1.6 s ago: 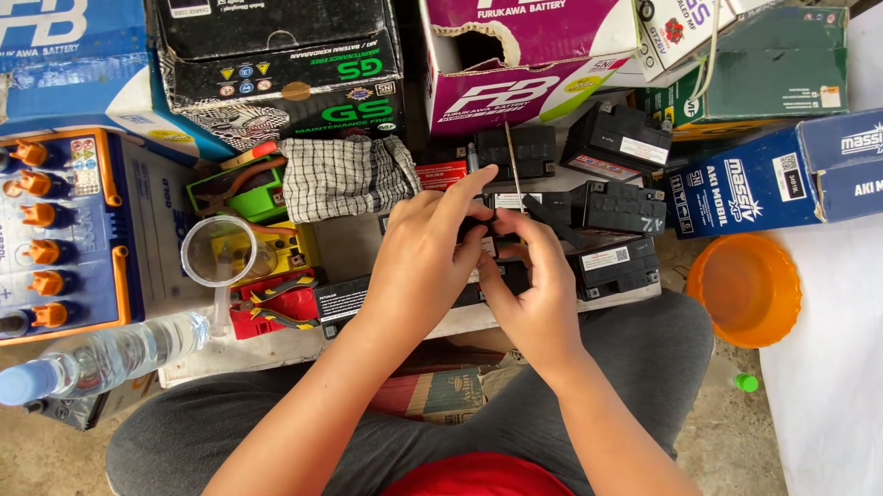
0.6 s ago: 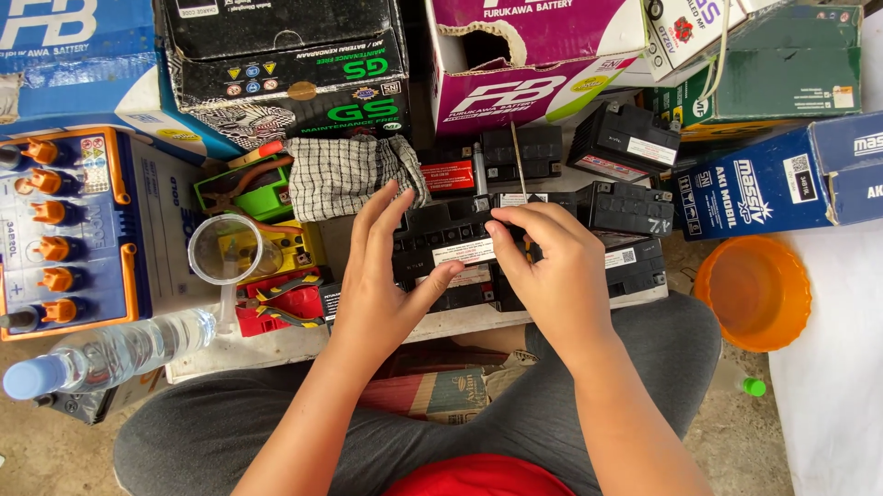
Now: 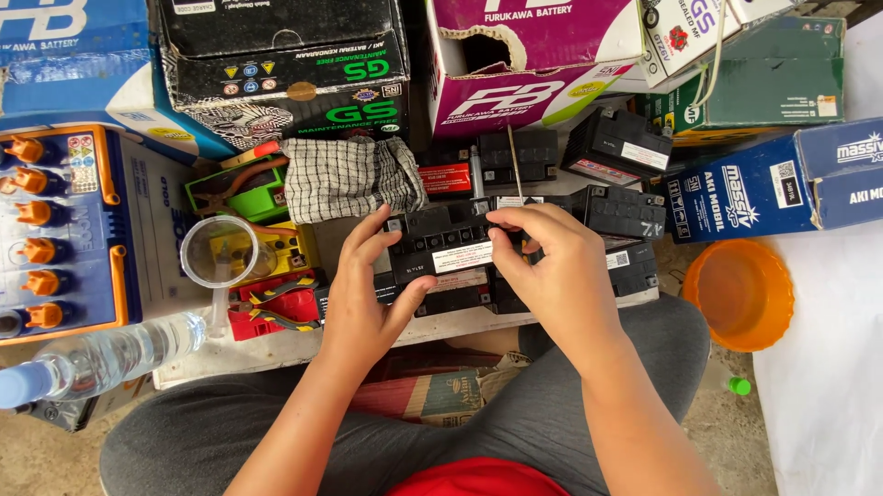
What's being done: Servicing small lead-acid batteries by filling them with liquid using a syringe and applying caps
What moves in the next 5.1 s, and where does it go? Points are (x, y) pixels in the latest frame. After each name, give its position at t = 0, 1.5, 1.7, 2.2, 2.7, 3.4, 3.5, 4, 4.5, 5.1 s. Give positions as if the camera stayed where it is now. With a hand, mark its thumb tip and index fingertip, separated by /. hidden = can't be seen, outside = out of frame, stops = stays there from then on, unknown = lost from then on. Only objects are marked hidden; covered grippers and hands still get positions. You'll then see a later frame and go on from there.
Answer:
black battery cap strip: hidden hidden hidden hidden hidden (555, 227) (558, 228) (527, 209) (440, 241) (440, 241)
left hand: (435, 277)/(398, 235) (431, 281)/(399, 251) (431, 280)/(400, 250) (430, 279)/(401, 251) (429, 278)/(400, 251) (432, 279)/(400, 251) (430, 279)/(398, 252) (427, 282)/(399, 244) (403, 247)/(401, 224) (398, 249)/(378, 222)
right hand: (497, 230)/(489, 220) (500, 232)/(495, 230) (500, 230)/(492, 228) (504, 237)/(482, 226) (517, 247)/(492, 230) (570, 240)/(566, 222) (574, 239)/(568, 223) (561, 233)/(554, 210) (479, 238)/(466, 228) (470, 237)/(471, 193)

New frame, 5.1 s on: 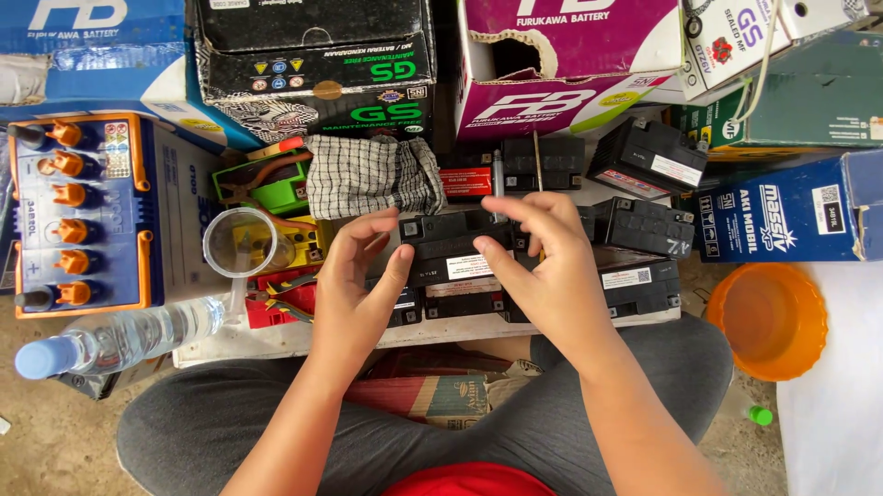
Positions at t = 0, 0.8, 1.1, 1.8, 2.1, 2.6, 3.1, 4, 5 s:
small black battery with white label: (455, 247) (457, 246) (457, 245) (456, 247) (456, 247) (452, 250) (442, 243) (353, 248) (365, 244)
left hand: (411, 252)/(393, 223) (424, 246)/(409, 209) (420, 243)/(410, 207) (409, 248)/(404, 205) (385, 249)/(386, 201) (376, 262)/(359, 211) (409, 332)/(372, 257) (371, 339)/(381, 299) (368, 335)/(383, 302)
right hand: (484, 245)/(489, 201) (491, 241)/(503, 185) (490, 236)/(494, 188) (486, 238)/(490, 183) (492, 231)/(494, 178) (440, 280)/(465, 165) (412, 284)/(407, 202) (344, 289)/(335, 220) (357, 271)/(334, 216)

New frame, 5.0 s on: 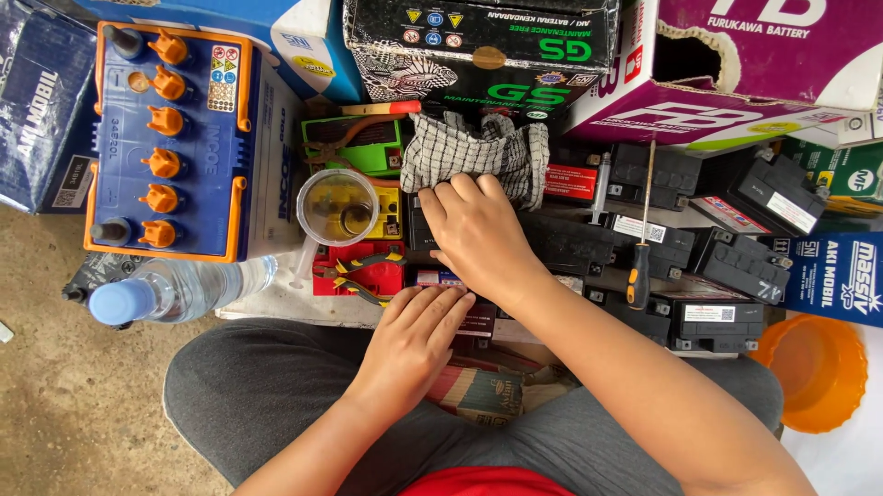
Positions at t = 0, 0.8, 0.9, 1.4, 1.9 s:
black and white checkered cloth: (476, 156) (463, 150) (505, 139) (475, 252) (439, 263)
left hand: (446, 327)/(470, 297) (446, 325)/(467, 267) (446, 325)/(467, 266) (450, 280)/(474, 247) (419, 284)/(428, 260)
right hand: (434, 254)/(428, 194) (503, 149)/(477, 122) (553, 135)/(534, 86) (517, 271)/(520, 213) (526, 272)/(539, 214)

